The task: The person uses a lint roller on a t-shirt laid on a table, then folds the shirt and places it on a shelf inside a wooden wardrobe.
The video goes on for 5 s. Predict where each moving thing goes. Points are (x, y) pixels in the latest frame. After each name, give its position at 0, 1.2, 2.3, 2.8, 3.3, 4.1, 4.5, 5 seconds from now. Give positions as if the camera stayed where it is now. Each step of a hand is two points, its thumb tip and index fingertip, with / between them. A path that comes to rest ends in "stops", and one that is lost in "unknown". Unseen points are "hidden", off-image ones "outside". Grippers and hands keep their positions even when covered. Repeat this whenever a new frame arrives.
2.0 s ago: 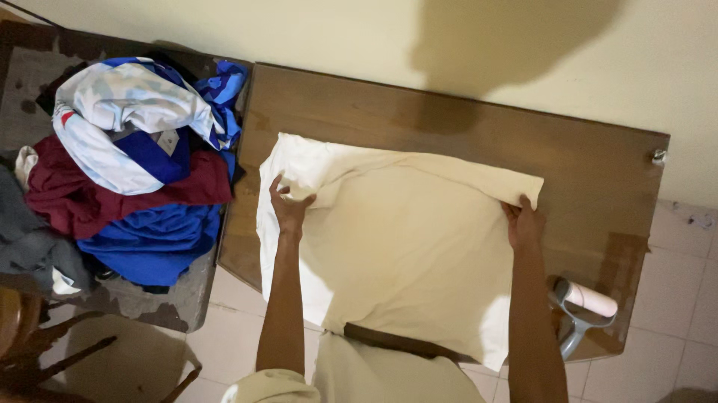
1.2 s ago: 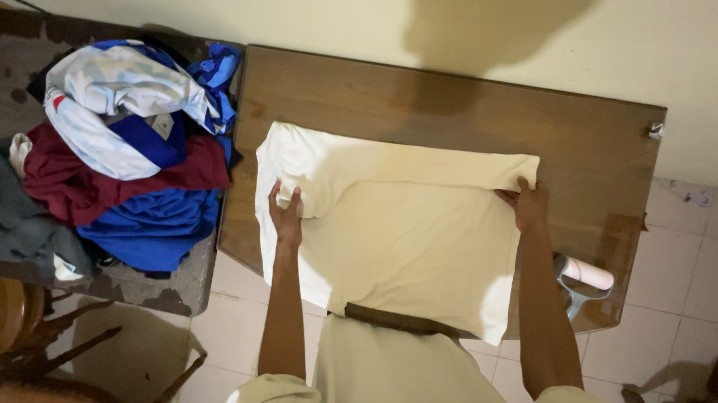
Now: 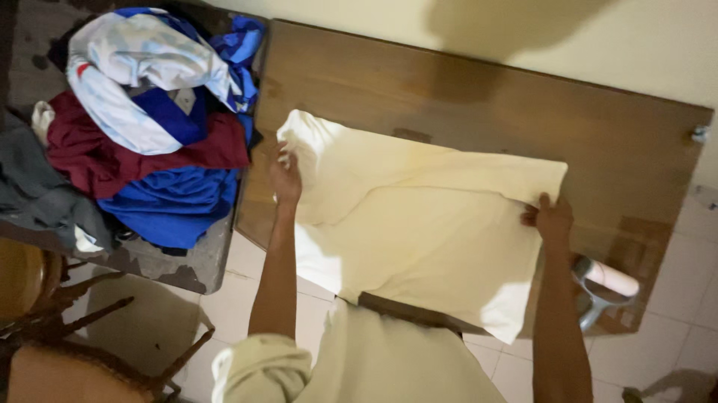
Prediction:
cream white t-shirt: (413, 222) (421, 237) (402, 245) (393, 241) (386, 238) (380, 236) (384, 242) (390, 240)
left hand: (294, 152)/(287, 142) (395, 212)/(396, 191) (422, 173)/(429, 162) (419, 171)/(420, 159) (439, 213)/(445, 198) (480, 226)/(484, 216) (473, 213)/(486, 195) (464, 204)/(476, 182)
right hand: (545, 195)/(544, 199) (575, 215)/(561, 217) (536, 196)/(544, 193) (540, 202)/(550, 207) (523, 208)/(534, 211) (515, 204)/(523, 209) (521, 195)/(517, 202) (529, 208)/(538, 203)

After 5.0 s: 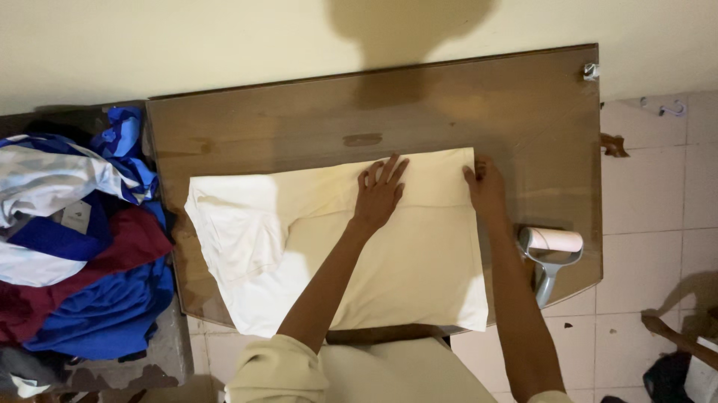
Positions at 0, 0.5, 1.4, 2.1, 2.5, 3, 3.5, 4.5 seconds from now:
cream white t-shirt: (343, 243) (342, 238) (344, 242) (346, 239) (344, 241) (343, 246) (332, 250) (319, 248)
left hand: (402, 186)/(404, 162) (416, 198)/(419, 176) (399, 176)/(414, 164) (349, 215)/(361, 210) (323, 204)/(328, 188) (380, 185)/(384, 172) (439, 164)/(440, 153) (436, 150)/(433, 139)
right hand: (464, 170)/(473, 162) (465, 178)/(467, 181) (471, 176)/(460, 175) (469, 175)/(471, 175) (463, 159)/(470, 170) (459, 159)/(459, 173) (453, 167)/(447, 172) (443, 176)/(454, 170)

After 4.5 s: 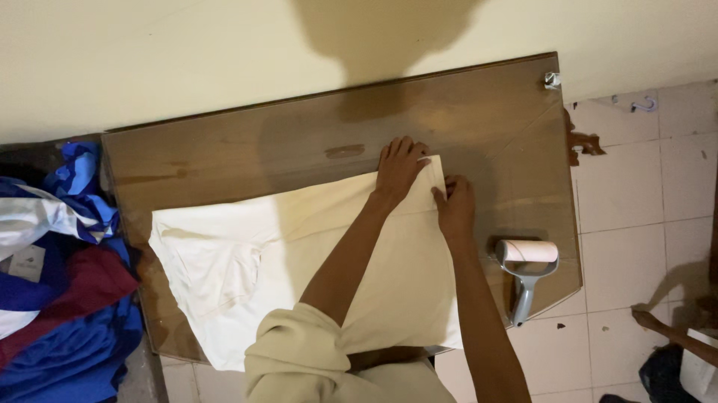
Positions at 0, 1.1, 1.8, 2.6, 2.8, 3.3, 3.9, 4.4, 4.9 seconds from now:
cream white t-shirt: (311, 266) (326, 262) (331, 261) (352, 236) (347, 242) (342, 245) (347, 249) (363, 248) (362, 252)
left hand: (427, 162)/(424, 151) (341, 206)/(335, 182) (221, 269)/(194, 259) (234, 265)/(230, 257) (229, 272)/(223, 257) (231, 275)/(204, 245) (229, 248)/(224, 222) (227, 219)/(224, 215) (232, 223)/(222, 219)
right hand: (435, 189)/(446, 183) (422, 189)/(443, 162) (396, 220)/(408, 200) (270, 249)/(287, 231) (272, 247)/(282, 242) (282, 262)/(299, 248) (260, 255)/(264, 245) (297, 211)/(302, 206) (298, 235)/(313, 230)

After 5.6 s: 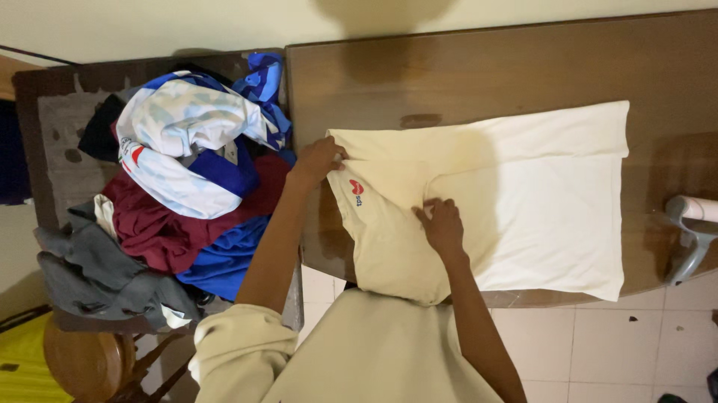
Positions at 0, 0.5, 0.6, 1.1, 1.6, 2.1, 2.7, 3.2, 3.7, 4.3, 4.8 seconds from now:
cream white t-shirt: (479, 207) (477, 200) (475, 200) (469, 201) (471, 200) (476, 205) (445, 193) (429, 189) (428, 187) (432, 206) (446, 203)
left hand: (343, 170)/(343, 160) (342, 166)/(335, 163) (342, 166)/(335, 164) (340, 165)/(327, 168) (357, 160)/(349, 132) (352, 192)/(334, 170) (352, 258)/(317, 261) (350, 270)/(345, 266) (349, 296)/(346, 289) (330, 262)/(326, 253) (329, 243)/(325, 245)
right hand: (415, 211)/(429, 207) (417, 163)/(425, 159) (418, 161)/(427, 158) (384, 177)/(400, 150) (382, 179)/(399, 151) (444, 207)/(460, 185) (554, 273)/(564, 268) (547, 260)/(564, 266) (540, 252)/(558, 253) (455, 272)/(457, 261) (385, 281)/(385, 273)

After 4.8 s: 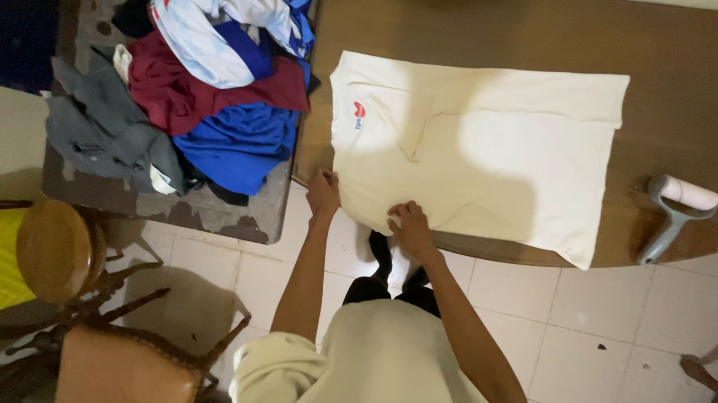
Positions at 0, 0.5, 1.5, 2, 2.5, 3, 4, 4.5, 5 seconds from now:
cream white t-shirt: (471, 151) (478, 156) (440, 133) (434, 134) (442, 136) (449, 139) (458, 166) (458, 163) (448, 172)
left hand: (337, 174)/(332, 177) (350, 181)/(353, 150) (357, 215)/(341, 206) (353, 210)/(349, 206) (338, 218)/(337, 212) (326, 159)/(334, 154) (462, 206)/(467, 197) (466, 196)/(463, 189) (517, 227)/(519, 207)
right hand: (390, 221)/(392, 213) (402, 216)/(403, 212) (550, 232)/(557, 234) (551, 234)/(562, 231) (563, 229)/(563, 226) (578, 219)/(580, 205) (584, 214)/(593, 217) (604, 242)/(612, 233) (593, 237)/(595, 235)

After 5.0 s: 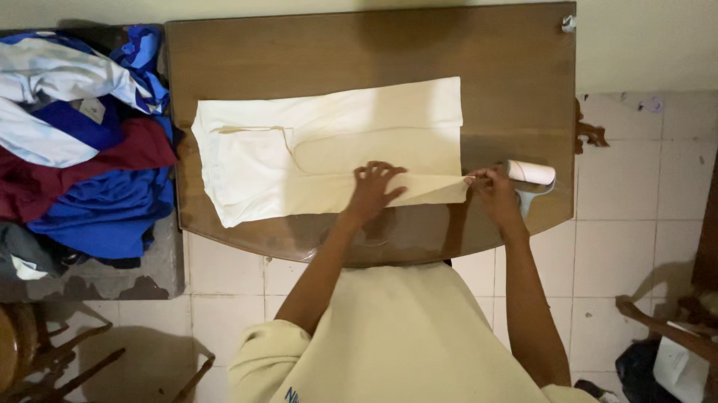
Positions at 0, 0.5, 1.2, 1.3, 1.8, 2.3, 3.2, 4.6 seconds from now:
cream white t-shirt: (331, 153) (333, 156) (331, 160) (329, 161) (314, 162) (322, 156) (315, 153) (310, 156)
left hand: (405, 189)/(403, 171) (449, 191)/(451, 183) (445, 199)/(443, 191) (443, 187)/(439, 182) (435, 173)/(429, 169) (363, 186)/(365, 175) (347, 180)/(344, 163) (194, 148)/(180, 139)
right hand: (467, 182)/(471, 180) (449, 203)/(456, 186) (440, 214)/(450, 196) (439, 213)/(451, 203) (439, 210)/(449, 212) (440, 212)/(452, 210) (437, 202)/(452, 195) (250, 140)/(255, 131)

